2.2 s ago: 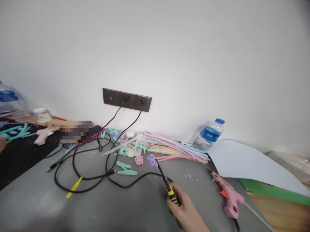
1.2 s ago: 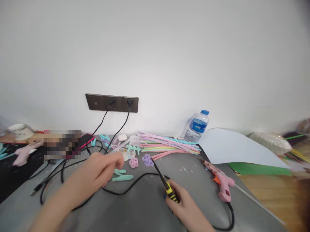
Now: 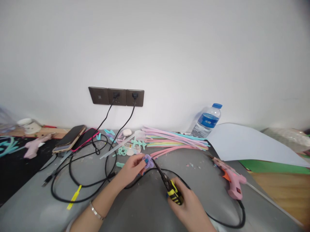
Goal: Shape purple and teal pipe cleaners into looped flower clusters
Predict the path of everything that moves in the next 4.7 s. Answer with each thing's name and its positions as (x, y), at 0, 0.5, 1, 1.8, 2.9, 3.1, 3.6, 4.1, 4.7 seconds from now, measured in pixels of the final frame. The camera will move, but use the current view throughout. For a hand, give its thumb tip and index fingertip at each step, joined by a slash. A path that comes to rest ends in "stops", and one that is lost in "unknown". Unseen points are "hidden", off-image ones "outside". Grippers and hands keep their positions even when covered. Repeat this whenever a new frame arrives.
yellow and black pliers: (170, 188) (173, 191) (188, 192) (179, 169) (188, 172) stops
purple pipe cleaner flower: (149, 162) (149, 162) (146, 157) (147, 159) (141, 148) (142, 149) (141, 149) (141, 150) (141, 157)
left hand: (149, 159)/(145, 168) (149, 159)/(144, 168) (146, 156)/(144, 164) (139, 157)/(148, 155) (135, 147)/(135, 147) (136, 149)/(136, 149) (137, 152)/(136, 151) (136, 148)/(136, 149) (139, 152)/(138, 155)
right hand: (171, 199)/(168, 191) (172, 201)/(169, 195) (185, 199)/(177, 185) (176, 173)/(174, 160) (144, 145)/(144, 146) (144, 146)/(145, 147) (145, 145)/(146, 147) (144, 146)/(145, 148) (141, 150)/(141, 152)

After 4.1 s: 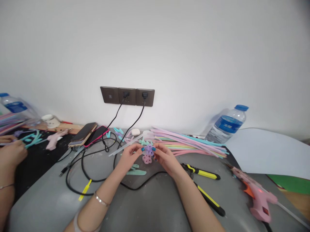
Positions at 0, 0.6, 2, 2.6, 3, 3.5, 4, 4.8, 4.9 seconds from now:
purple pipe cleaner flower: (148, 151) (148, 157) (149, 158) (147, 157) (147, 158) (149, 157) stops
left hand: (144, 148)/(144, 150) (147, 153)/(146, 156) (146, 153)/(146, 156) (144, 152)/(146, 152) (146, 154)/(146, 155) (147, 157)/(147, 154) (146, 153)/(143, 152) (148, 154)/(148, 155) (149, 154)/(148, 156)
right hand: (152, 148)/(153, 150) (148, 151)/(149, 154) (148, 151)/(150, 153) (148, 152)/(148, 154) (149, 152)/(149, 155) (150, 151)/(151, 155) (150, 150)/(150, 151) (152, 154)/(150, 155) (151, 155)/(149, 156)

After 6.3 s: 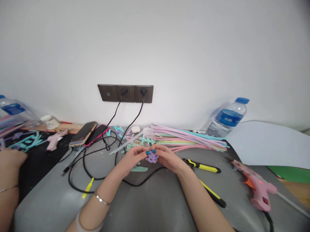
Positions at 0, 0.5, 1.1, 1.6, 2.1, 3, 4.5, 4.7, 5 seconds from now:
purple pipe cleaner flower: (152, 157) (153, 154) (152, 154) (150, 149) (148, 150) (149, 150) (149, 155) stops
left hand: (151, 152)/(150, 156) (152, 155)/(151, 155) (151, 153)/(149, 153) (147, 147)/(146, 148) (149, 149)/(147, 150) (149, 149)/(147, 150) (144, 154)/(147, 151) (145, 158)/(149, 152) (146, 156)/(149, 153)
right hand: (151, 150)/(153, 154) (152, 148)/(151, 151) (152, 149)/(151, 152) (154, 144)/(153, 146) (156, 141)/(154, 147) (151, 147)/(151, 150) (166, 134)/(161, 137) stops

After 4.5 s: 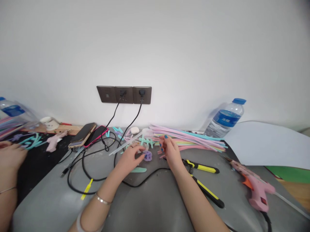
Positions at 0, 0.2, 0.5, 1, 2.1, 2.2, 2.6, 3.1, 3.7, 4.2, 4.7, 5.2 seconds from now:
purple pipe cleaner: hidden hidden hidden hidden hidden hidden (149, 145) (149, 148) (149, 150) (150, 152) (148, 150) (157, 150)
left hand: (143, 155)/(146, 151) (144, 159)/(148, 153) (144, 157)/(148, 154) (144, 157)/(147, 154) (108, 132)/(112, 133) (106, 131)/(110, 133) (142, 146)/(144, 144) (146, 152)/(146, 151) (151, 151)/(147, 155) (147, 148)/(147, 152) (144, 147)/(142, 150) (151, 157)/(149, 157)
right hand: (164, 135)/(160, 138) (164, 135)/(160, 138) (166, 135)/(162, 138) (166, 142)/(160, 137) (164, 141)/(161, 134) (164, 141)/(161, 135) (150, 145)/(148, 143) (149, 145)/(149, 146) (149, 148)/(148, 146) (152, 149)/(150, 145) (153, 144)/(153, 144) (166, 135)/(167, 138)

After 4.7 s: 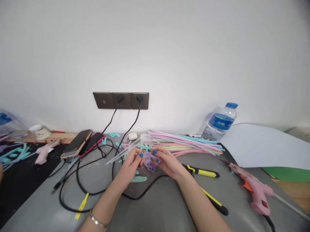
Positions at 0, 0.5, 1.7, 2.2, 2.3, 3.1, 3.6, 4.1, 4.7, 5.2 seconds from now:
purple pipe cleaner: (148, 157) (157, 157) (152, 159) (153, 163) (152, 161) (150, 150) (140, 146) (141, 138) (153, 157) (144, 149)
left hand: (144, 154)/(141, 158) (151, 165)/(150, 166) (144, 161)/(146, 163) (143, 157)/(142, 159) (138, 151)/(136, 154) (136, 151)/(136, 152) (116, 143)/(112, 138) (115, 140)/(112, 135) (146, 160)/(150, 159) (137, 149)/(136, 151)
right hand: (153, 151)/(153, 151) (165, 141)/(166, 144) (166, 145)/(164, 147) (166, 148)/(165, 151) (168, 146)/(167, 149) (172, 138)/(171, 138) (163, 143)/(163, 143) (171, 142)/(163, 141) (159, 144)/(156, 153) (159, 145)/(154, 153)

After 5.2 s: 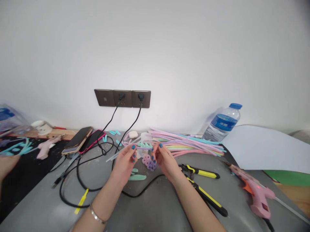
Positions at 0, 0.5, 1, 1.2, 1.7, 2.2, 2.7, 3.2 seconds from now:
purple pipe cleaner: (144, 148) (141, 147) (154, 149) (156, 151) (159, 171) (154, 155) (146, 157) (148, 162)
translucent glue stick: (120, 153) (120, 153) (120, 153) (124, 148) (149, 152) (145, 146) (173, 207) (176, 214)
left hand: (138, 147)/(136, 149) (131, 145)/(130, 145) (119, 152)/(121, 150) (120, 153)/(121, 153) (142, 161)/(146, 165) (140, 156)/(144, 150) (153, 193)/(150, 198) (154, 197)/(159, 211)
right hand: (159, 144)/(154, 152) (159, 145)/(151, 148) (169, 140)/(166, 145) (168, 140)/(166, 145) (160, 148)/(151, 147) (162, 145)/(157, 138) (151, 180)/(151, 194) (148, 164)/(145, 165)

